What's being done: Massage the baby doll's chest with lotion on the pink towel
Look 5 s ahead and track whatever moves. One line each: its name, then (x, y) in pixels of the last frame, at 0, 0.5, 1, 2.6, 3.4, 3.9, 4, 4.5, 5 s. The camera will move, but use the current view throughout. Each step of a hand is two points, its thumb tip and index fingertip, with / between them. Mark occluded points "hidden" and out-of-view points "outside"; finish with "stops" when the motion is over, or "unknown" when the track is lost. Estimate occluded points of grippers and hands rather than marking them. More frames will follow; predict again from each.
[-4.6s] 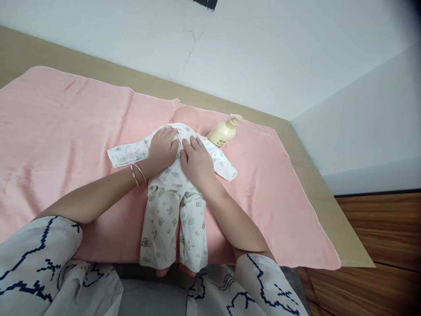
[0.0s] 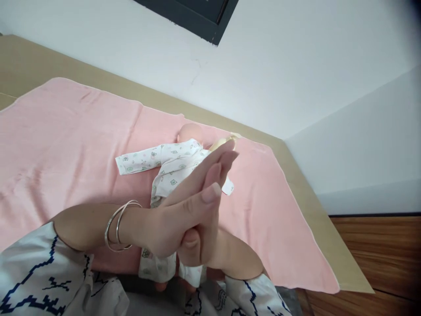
baby doll in white patterned pajamas: (175, 184) (175, 184) (175, 184) (175, 184) (181, 190) stops

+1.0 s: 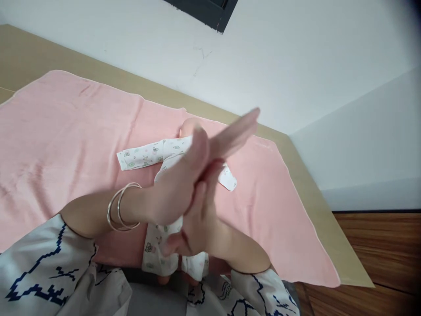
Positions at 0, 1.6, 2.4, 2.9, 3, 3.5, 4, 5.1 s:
left hand: (199, 112)/(264, 115) (190, 148)/(233, 138) (191, 140)/(194, 140) (190, 145)/(194, 143) (191, 146)/(194, 143) (191, 143)/(192, 139) (191, 150)/(195, 146) (190, 153)/(192, 144)
right hand: (144, 253)/(194, 178) (182, 199)/(184, 164) (192, 153)/(200, 141) (195, 153)/(198, 141) (192, 158)/(194, 145) (192, 156)/(192, 142) (196, 149)/(195, 139) (198, 153)/(196, 145)

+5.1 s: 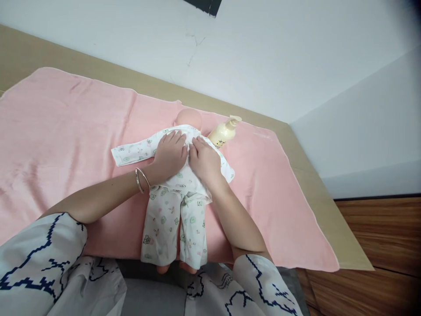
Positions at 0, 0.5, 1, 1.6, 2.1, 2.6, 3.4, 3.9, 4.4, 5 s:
left hand: (184, 146)/(186, 137) (183, 142)/(183, 135) (184, 147)/(187, 142) (185, 153)/(188, 143) (182, 142)/(186, 135) (186, 154)/(190, 141) (179, 141)/(182, 134) (185, 149)/(187, 144) (182, 151)/(183, 147) (183, 145)/(186, 134)
right hand: (192, 146)/(191, 138) (184, 157)/(187, 143) (188, 152)/(191, 140) (192, 146)/(193, 134) (187, 152)/(187, 142) (192, 148)/(189, 139) (186, 150)/(187, 138) (192, 145)/(191, 137) stops

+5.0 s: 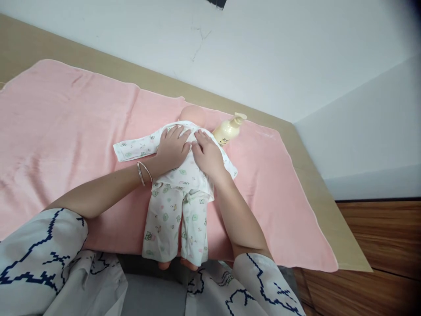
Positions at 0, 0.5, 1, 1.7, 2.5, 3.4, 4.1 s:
left hand: (186, 142)/(190, 131) (187, 148)/(190, 139) (190, 149)/(187, 136) (187, 150)/(189, 142) (182, 141)/(183, 126) (201, 155)/(202, 152) (219, 98)/(227, 105)
right hand: (194, 143)/(192, 132) (195, 145)/(194, 129) (194, 144)/(192, 133) (195, 142)/(196, 128) (192, 144)/(192, 129) (219, 139)/(217, 122) (229, 133)/(236, 112)

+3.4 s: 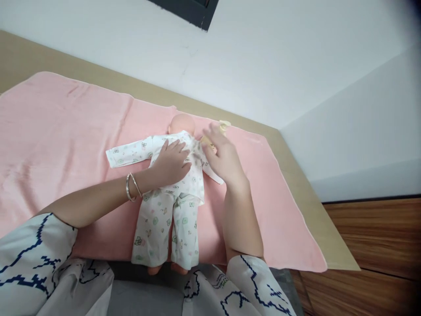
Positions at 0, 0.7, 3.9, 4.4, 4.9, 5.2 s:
left hand: (189, 160)/(191, 157) (203, 108)/(213, 114) (234, 231)/(246, 182) unknown
right hand: (205, 144)/(203, 130) (216, 139)/(221, 120) unknown

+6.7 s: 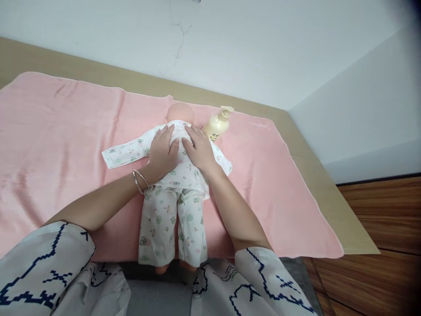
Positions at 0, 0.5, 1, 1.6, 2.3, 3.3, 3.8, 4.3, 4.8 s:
left hand: (177, 138)/(176, 127) (174, 144)/(174, 132) (177, 142)/(176, 130) (178, 144)/(176, 130) (178, 145)/(174, 131) (178, 148)/(177, 137) (177, 144)/(176, 133) (174, 142)/(175, 137) (177, 150)/(176, 146)
right hand: (183, 140)/(183, 128) (184, 141)/(184, 130) (183, 144)/(184, 133) (184, 146)/(183, 141) (183, 148)/(184, 139) (182, 143)/(182, 136) (182, 141)/(180, 142) (182, 147)/(180, 148) (184, 142)/(182, 138)

